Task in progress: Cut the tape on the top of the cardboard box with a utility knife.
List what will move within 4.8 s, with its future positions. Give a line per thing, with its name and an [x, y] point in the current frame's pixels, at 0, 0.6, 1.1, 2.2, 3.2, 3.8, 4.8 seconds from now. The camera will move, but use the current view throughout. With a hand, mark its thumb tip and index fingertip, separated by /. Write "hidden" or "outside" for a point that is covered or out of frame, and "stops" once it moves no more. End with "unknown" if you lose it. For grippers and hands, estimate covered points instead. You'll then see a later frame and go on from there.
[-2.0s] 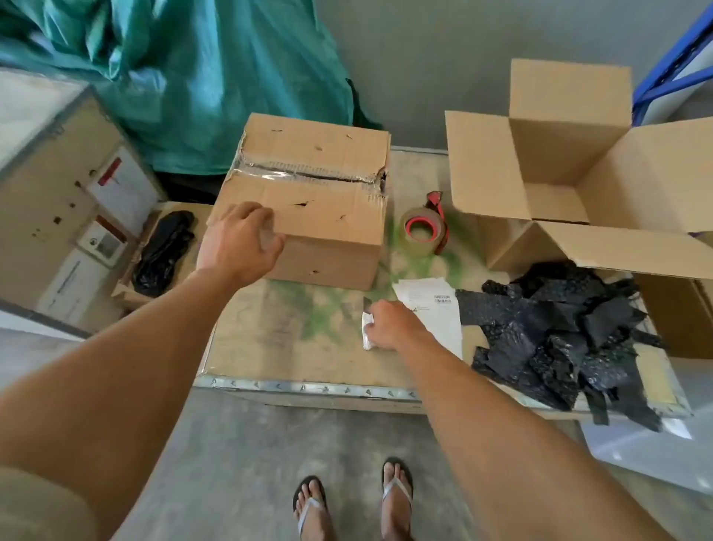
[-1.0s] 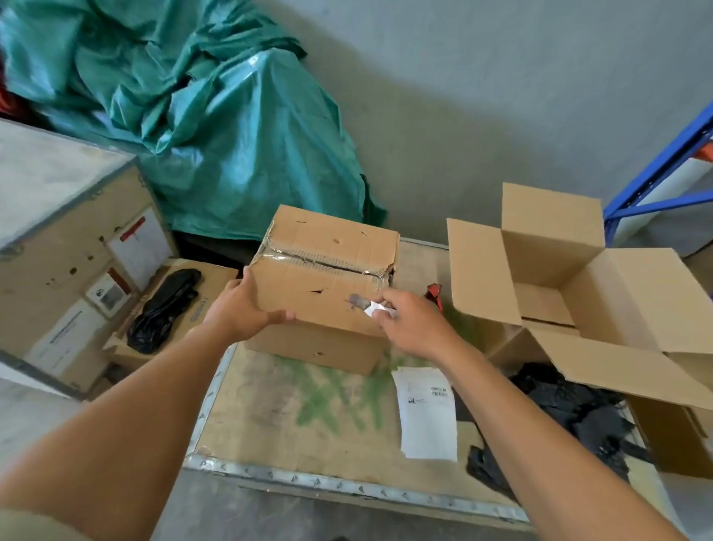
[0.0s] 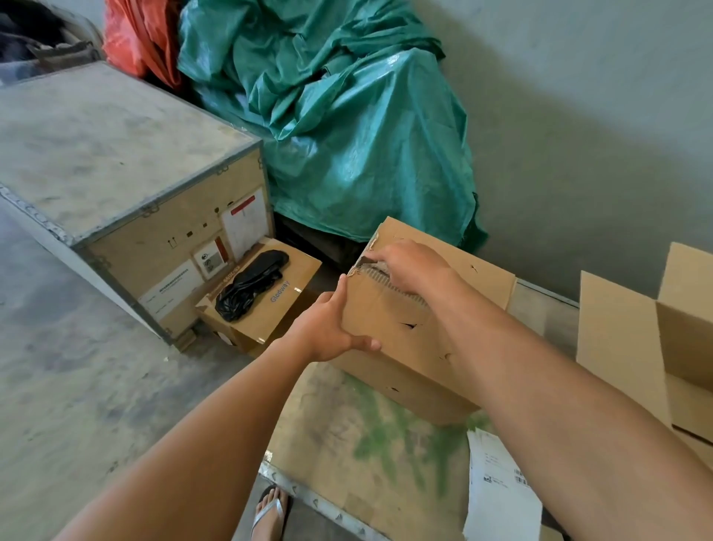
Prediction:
utility knife with white-wrapped handle: [370, 261] [372, 264] [455, 306] [522, 326] [509, 349] [410, 267] [365, 256]
left hand: [383, 345]/[343, 272] [385, 344]/[342, 271] [383, 342]/[343, 270] [410, 363]/[380, 289] [411, 362]/[377, 287] [361, 344]/[334, 277] [356, 332]/[337, 275]
right hand: [403, 265]/[364, 252] [409, 266]/[373, 262] [471, 304]/[439, 298] [534, 341]/[522, 347] [525, 362]/[512, 367] [424, 277]/[412, 267] [383, 262]/[383, 259]

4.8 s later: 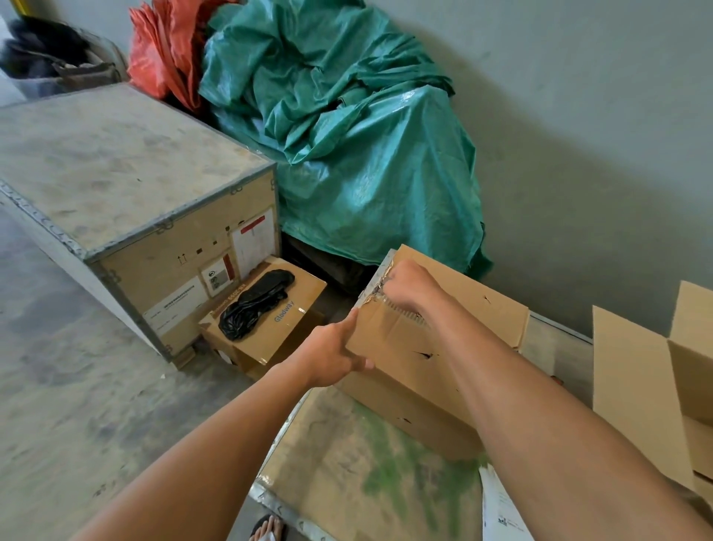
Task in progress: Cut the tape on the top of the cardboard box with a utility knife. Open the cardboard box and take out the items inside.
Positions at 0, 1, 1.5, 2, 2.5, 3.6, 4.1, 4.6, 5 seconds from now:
utility knife with white-wrapped handle: [384, 284] [466, 374] [435, 512] [448, 528] stops
left hand: [374, 360]/[354, 301] [391, 369]/[365, 306] [388, 367]/[364, 304] [393, 368]/[372, 304] [401, 328]/[392, 287] [390, 320]/[386, 295] [386, 301]/[388, 291] [385, 297]/[392, 296] [389, 291]/[392, 283]
right hand: [401, 290]/[403, 288] [451, 380]/[454, 362] [424, 515]/[431, 509] [487, 486]/[481, 474] [478, 366]/[485, 356] [469, 369]/[491, 364] [473, 371]/[488, 343] [472, 371]/[484, 342] [480, 365]/[497, 339]

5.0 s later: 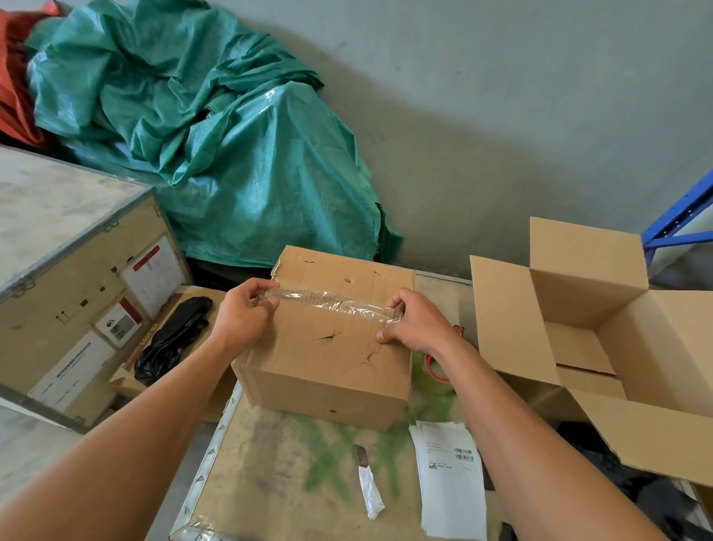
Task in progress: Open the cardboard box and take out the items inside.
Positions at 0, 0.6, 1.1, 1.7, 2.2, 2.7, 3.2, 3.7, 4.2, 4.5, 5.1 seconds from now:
worn taped cardboard box: [331, 336] [329, 340] [329, 349] [328, 364] [328, 361] [331, 360] [334, 349] stops
left hand: [276, 293]/[279, 285] [273, 293]/[276, 298] [255, 300]/[270, 305] [267, 392]/[246, 322] [291, 384]/[246, 314] [291, 380]/[247, 317] [303, 343]/[255, 308] [336, 360]/[267, 306] [333, 363]/[268, 305] [330, 361]/[271, 304] [332, 347]/[278, 303]
right hand: [374, 337]/[386, 309] [374, 339]/[388, 313] [396, 315]/[387, 322] [376, 414]/[388, 357] [378, 323]/[387, 287] [405, 252]/[412, 247] [385, 287]/[395, 260] [370, 328]/[381, 295] [342, 353]/[339, 338] [362, 348]/[335, 339] [349, 313]/[339, 314]

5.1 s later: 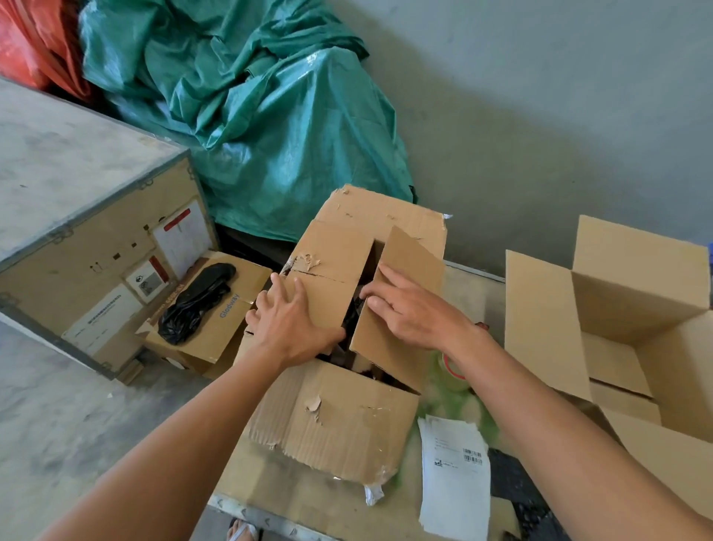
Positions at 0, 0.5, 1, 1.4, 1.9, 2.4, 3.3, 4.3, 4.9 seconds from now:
white and green cable packet: hidden [327, 329] [327, 329] [327, 329] [327, 329] [331, 327] [332, 305] [374, 281] [306, 277]
white and green packet with yellow-black logo: hidden [377, 321] [377, 321] [377, 321] [377, 321] [372, 314] [381, 303] [480, 291] [389, 261]
left hand: [348, 329]/[298, 278] [268, 266]/[282, 220] [273, 318]/[246, 291] [247, 331]/[255, 299] [267, 318]/[268, 280] [336, 321]/[325, 299] [340, 308]/[318, 278] [397, 285]/[364, 245] [324, 277]/[296, 243]
right hand: [369, 296]/[358, 296] [453, 308]/[454, 292] [428, 354]/[455, 354] [415, 378]/[440, 333] [419, 356]/[442, 320] [374, 323]/[383, 309] [371, 319]/[392, 299] [462, 323]/[501, 320] [371, 279]/[420, 254]

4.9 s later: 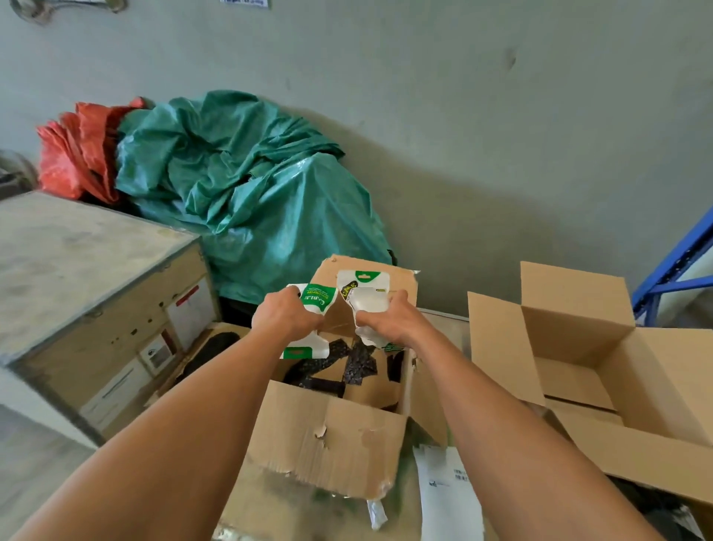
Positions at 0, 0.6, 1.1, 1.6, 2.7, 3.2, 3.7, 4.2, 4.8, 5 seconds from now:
white and green cable packet: [309, 320] [319, 318] [320, 316] [322, 313] [321, 317] [325, 314] [332, 310] [332, 303] [497, 292] [565, 305]
white and green packet with yellow-black logo: [369, 303] [372, 299] [366, 296] [368, 291] [374, 285] [370, 290] [378, 290] [379, 271] [568, 286] [615, 310]
strip of black bubble wrap: hidden hidden hidden hidden hidden [373, 348] [388, 349] [386, 331] [559, 342] [613, 367]
left hand: [322, 319]/[300, 297] [333, 315]/[315, 296] [335, 311]/[318, 294] [333, 309]/[318, 289] [336, 315]/[320, 309] [341, 313]/[326, 304] [348, 310]/[336, 303] [348, 302]/[332, 300] [515, 292]/[482, 268] [586, 302]/[545, 279]
right hand: [356, 317]/[392, 298] [366, 320]/[394, 298] [360, 308]/[383, 297] [365, 299]/[386, 290] [366, 296]/[387, 290] [366, 305]/[386, 291] [372, 302]/[390, 287] [372, 282]/[389, 276] [566, 304]/[586, 287] [612, 327]/[633, 301]

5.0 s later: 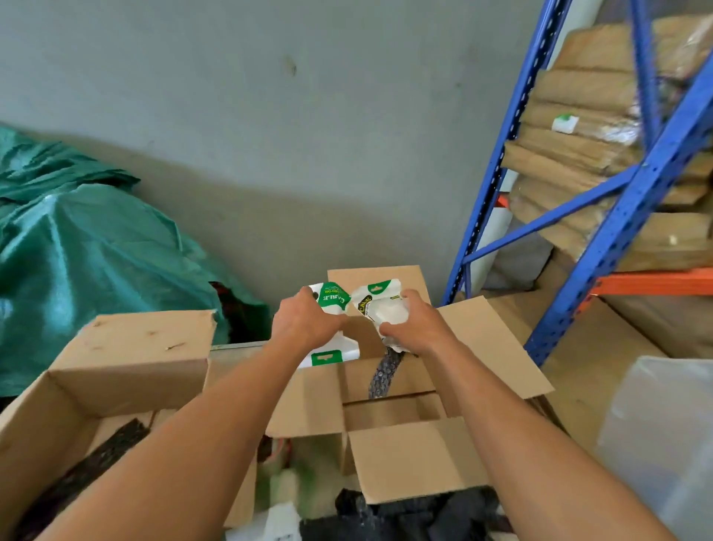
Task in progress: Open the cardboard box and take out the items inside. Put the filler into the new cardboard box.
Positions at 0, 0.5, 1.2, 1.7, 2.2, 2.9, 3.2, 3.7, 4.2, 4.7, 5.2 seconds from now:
white and green cable packet: [329, 323] [368, 378] [363, 401] [362, 403] [377, 401] [366, 390] stops
white and green packet with yellow-black logo: [384, 311] [402, 366] [403, 389] [405, 387] [414, 384] stops
pile of black bubble wrap filler: [412, 518] [412, 518] [412, 518] [412, 518] [412, 518] [412, 518] [412, 518] outside outside outside outside
strip of black bubble wrap: [384, 374] [408, 413] [397, 441] [400, 438] [410, 424] hidden hidden hidden hidden hidden hidden
left hand: [348, 314]/[316, 296] [380, 370]/[355, 353] [373, 398]/[357, 385] [378, 400]/[360, 390] [383, 376]/[377, 376] [396, 450]/[376, 418] [393, 454]/[372, 427] [413, 453]/[377, 422] outside/[361, 507] outside/[398, 509] outside/[420, 487]
right hand: [381, 331]/[400, 297] [397, 377]/[411, 358] [397, 402]/[408, 372] [396, 399]/[407, 374] [406, 376]/[413, 373] [493, 470]/[498, 466] [480, 518]/[488, 518] [413, 539]/[430, 476] outside/[423, 499] outside/[431, 497] outside/[455, 482]

